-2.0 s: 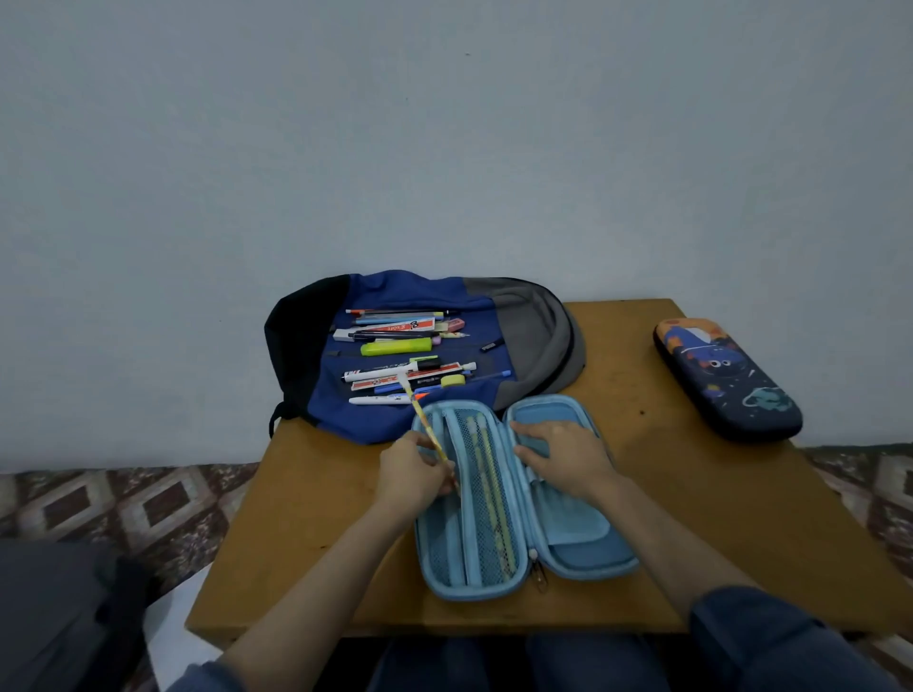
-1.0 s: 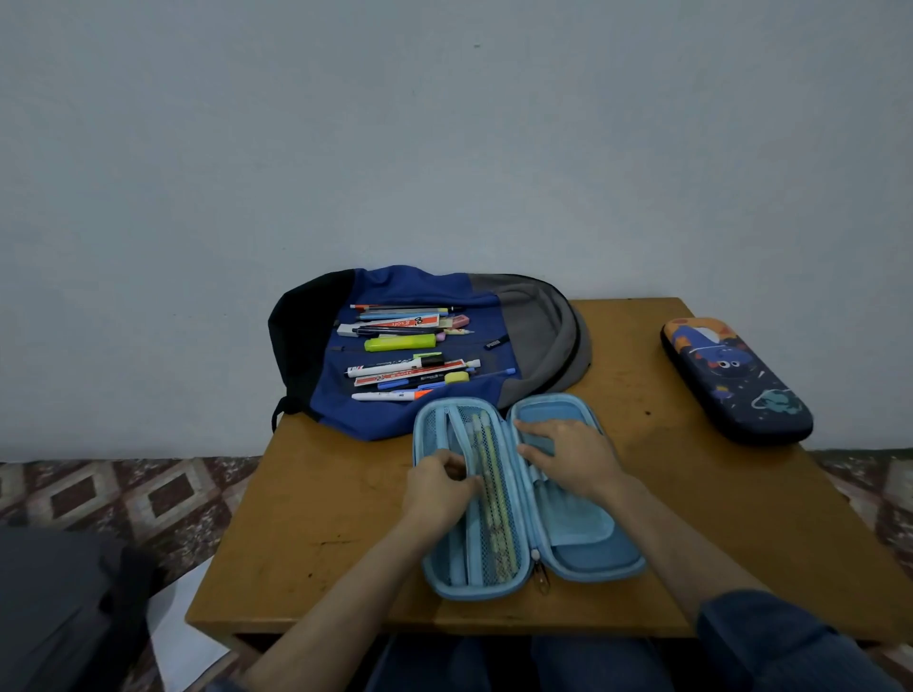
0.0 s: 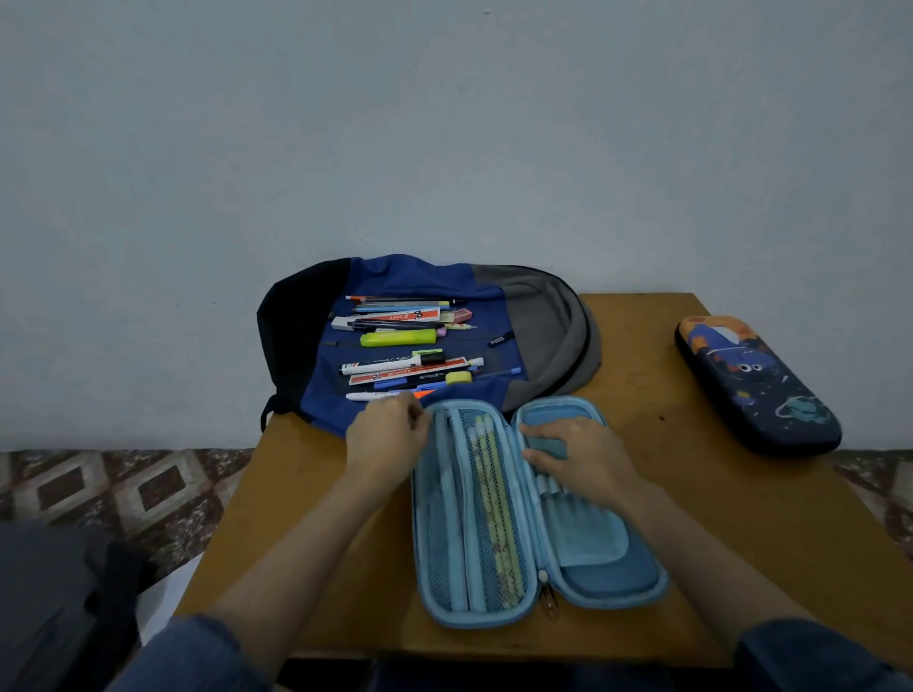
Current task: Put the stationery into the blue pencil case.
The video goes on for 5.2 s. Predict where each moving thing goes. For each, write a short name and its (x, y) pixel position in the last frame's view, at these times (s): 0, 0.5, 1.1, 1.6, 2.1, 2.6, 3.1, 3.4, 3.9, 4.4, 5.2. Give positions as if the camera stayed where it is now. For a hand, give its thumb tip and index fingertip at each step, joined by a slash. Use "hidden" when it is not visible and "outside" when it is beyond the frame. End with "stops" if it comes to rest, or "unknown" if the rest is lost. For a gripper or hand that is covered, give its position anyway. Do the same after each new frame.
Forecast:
yellow patterned pencil: hidden hidden (438, 370) (438, 370) (439, 373) (390, 321) (391, 416) (410, 442) (440, 462) (471, 480) (490, 514)
flat white and red packet: (415, 371) (415, 371) (422, 357) (431, 355) (414, 363) stops
left hand: (428, 404)/(418, 406) (400, 376)/(391, 349) (387, 352)/(403, 349) (417, 363)/(415, 362) (424, 373)/(421, 370) (390, 312)/(384, 310) (390, 404)/(383, 399) (406, 427)/(399, 421) (443, 459)/(431, 449) (462, 500)/(472, 510) (490, 491)/(485, 491)
right hand: (521, 443)/(518, 415) (522, 441)/(515, 415) (525, 442)/(513, 417) (526, 439)/(512, 420) (521, 440)/(514, 416) (520, 439)/(518, 416) (461, 475)/(486, 491) (471, 474)/(487, 490) (473, 463)/(487, 482) (472, 473)/(477, 488) (513, 465)/(518, 432)

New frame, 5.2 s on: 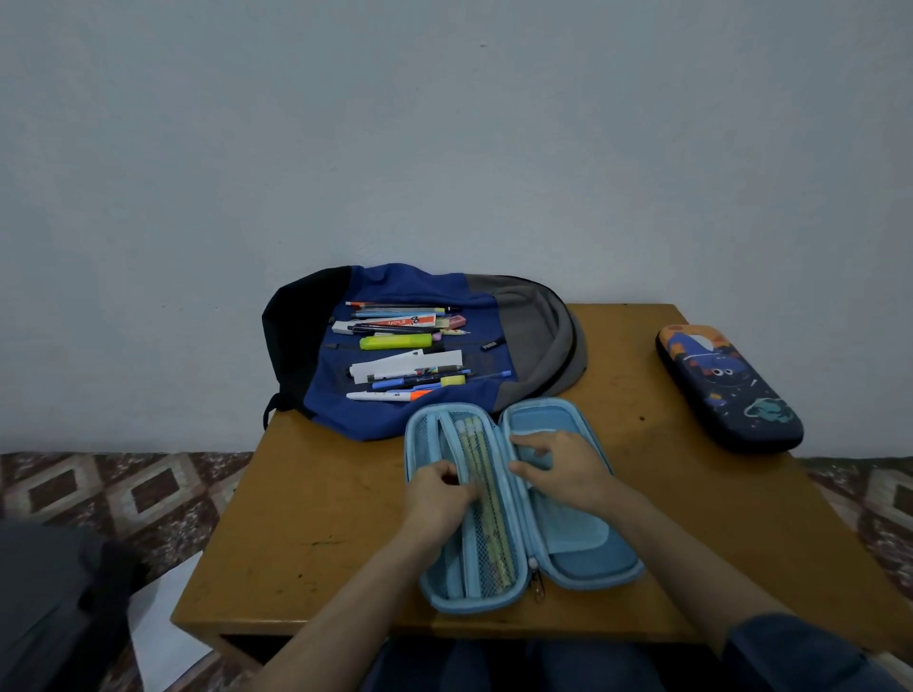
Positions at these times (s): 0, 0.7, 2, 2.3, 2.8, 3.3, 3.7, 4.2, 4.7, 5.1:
white pen with orange cap: (388, 395) (388, 395) (388, 395) (388, 395) (392, 403) (409, 376) (430, 460) (456, 499) (477, 516) (477, 516)
left hand: (482, 482)/(477, 481) (475, 462)/(477, 452) (408, 405)/(407, 412) (392, 392)/(397, 377) (393, 397)/(392, 387) (414, 374)/(402, 369) (435, 451)/(409, 397) (443, 462)/(442, 463) (429, 430)/(434, 437) (399, 378)/(400, 377)

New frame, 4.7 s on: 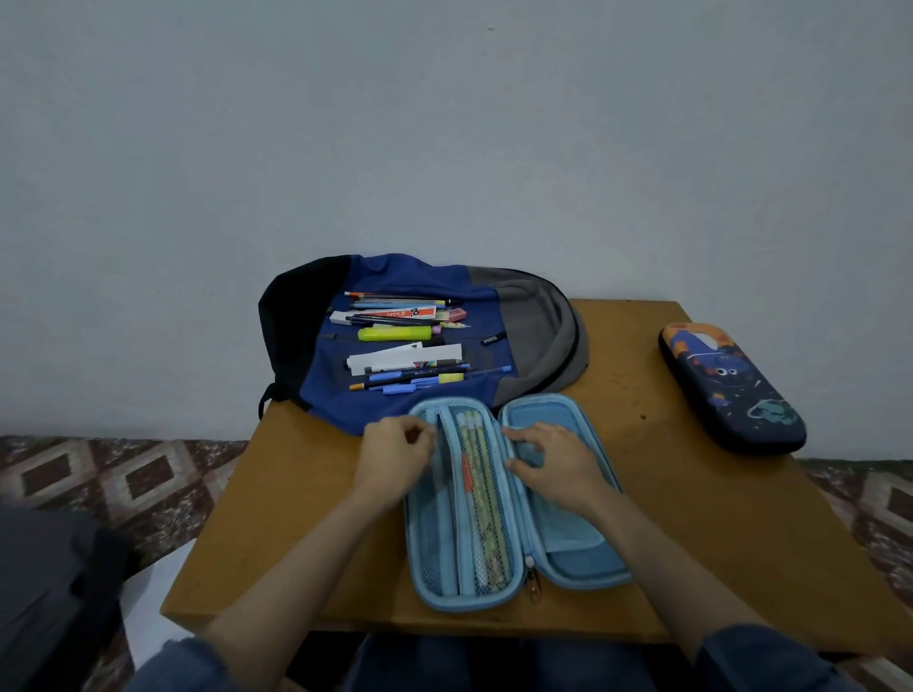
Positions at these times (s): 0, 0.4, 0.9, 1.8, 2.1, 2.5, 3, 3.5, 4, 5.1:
black pencil with orange end: (398, 380) (398, 380) (407, 362) (411, 456) (436, 493) (446, 489) (416, 465) stops
blue capped pen: (421, 385) (421, 385) (421, 385) (421, 385) (421, 385) (421, 385) (421, 385) (421, 385) (411, 392) (540, 399)
left hand: (427, 424)/(432, 432) (397, 371)/(399, 370) (394, 370)/(397, 358) (422, 453)/(407, 431) (444, 487)/(434, 462) (454, 486)/(459, 505) (377, 427)/(360, 392) (372, 442)/(355, 406) (370, 442)/(354, 407) (502, 503)/(494, 448)
right hand: (503, 452)/(501, 420) (505, 445)/(503, 422) (502, 445)/(499, 423) (505, 444)/(503, 420) (505, 445)/(503, 420) (506, 445)/(502, 421) (502, 434)/(505, 426) (438, 374)/(432, 374) (425, 381)/(422, 379) (543, 367)/(554, 331)

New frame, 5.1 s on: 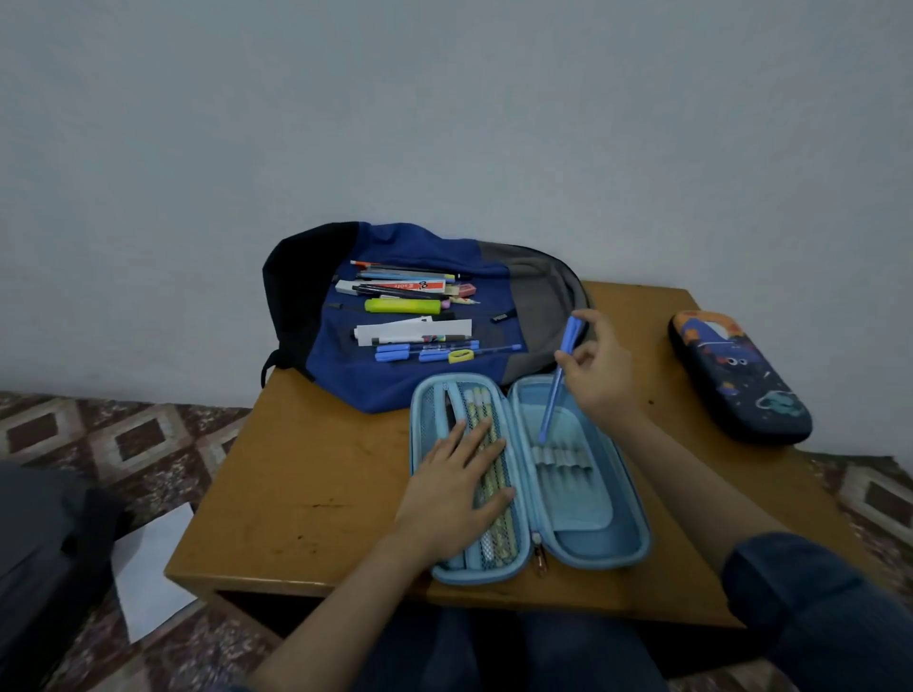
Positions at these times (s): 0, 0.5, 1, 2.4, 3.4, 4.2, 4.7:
blue capped pen: (559, 378) (541, 392) (536, 409) (533, 473) stops
blue capped pen: (472, 351) (472, 351) (472, 351) (414, 340) (433, 275) (554, 390) (565, 467)
left hand: (512, 480)/(504, 426) (514, 483)/(505, 428) (514, 482)/(505, 426) (383, 417)/(371, 378) (386, 415)/(371, 382) (518, 474)/(508, 421) (516, 471)/(507, 420)
right hand: (559, 347)/(572, 311) (542, 355)/(543, 333) (532, 371)/(532, 354) (443, 335)/(439, 332) (454, 273)/(458, 240) (543, 356)/(542, 336) (541, 416)/(540, 413)

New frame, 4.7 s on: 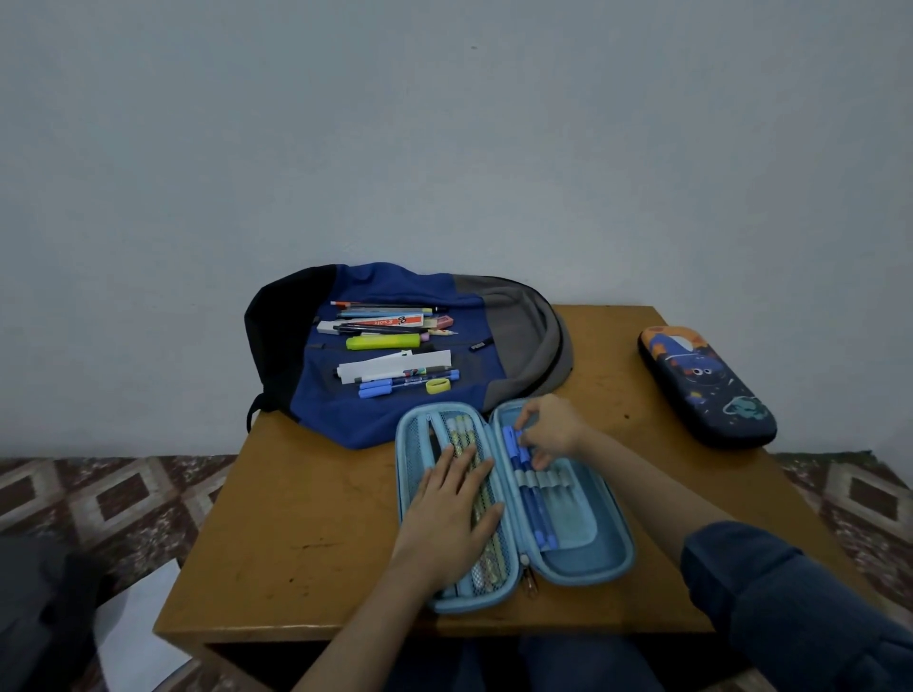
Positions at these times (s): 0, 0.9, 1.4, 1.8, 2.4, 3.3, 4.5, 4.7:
blue capped pen: (402, 387) (402, 387) (402, 387) (397, 388) (397, 385) (535, 389) (545, 483) (544, 482)
left hand: (501, 495)/(489, 446) (429, 421)/(426, 394) (358, 453)/(352, 414) (358, 449)/(352, 413) (359, 449)/(352, 411) (498, 475)/(487, 431) (497, 486)/(489, 440) (499, 488)/(489, 442)
right hand: (522, 439)/(520, 436) (520, 390)/(515, 392) (425, 380)/(415, 377) (407, 389)/(396, 375) (398, 377)/(391, 370) (529, 359)/(530, 320) (538, 438)/(535, 424) (535, 437)/(534, 423)

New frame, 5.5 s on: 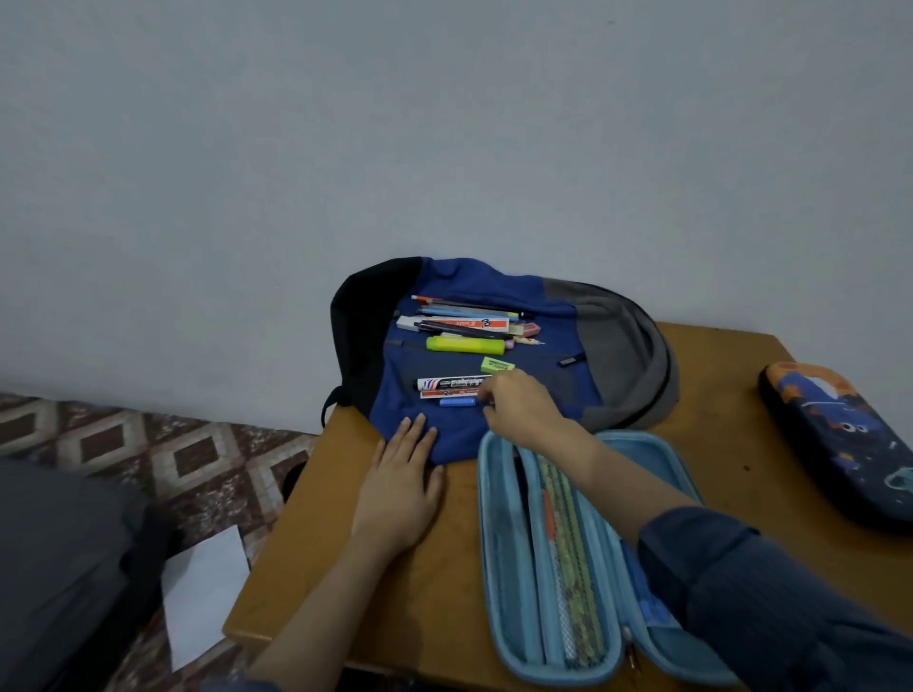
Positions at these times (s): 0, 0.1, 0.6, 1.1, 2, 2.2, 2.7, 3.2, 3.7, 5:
blue capped pen: (478, 402) (479, 401) (487, 403) (490, 410) (628, 360) (643, 399) (661, 439) (638, 467) (646, 523) (657, 534)
left hand: (444, 459)/(433, 414) (442, 458)/(434, 414) (441, 456)/(433, 412) (441, 456)/(433, 412) (469, 452)/(455, 406) (555, 478)/(543, 429) (601, 537)/(590, 478) (603, 537)/(591, 477) (603, 536)/(591, 476) (561, 481)/(556, 441)
right hand: (492, 401)/(482, 398) (491, 404)/(482, 398) (487, 398)/(481, 397) (477, 401)/(471, 381) (591, 323)/(605, 360) (636, 377)/(626, 381) (677, 403)/(675, 371) (640, 430)/(631, 404) (645, 470)/(632, 457) (635, 442)/(615, 434)

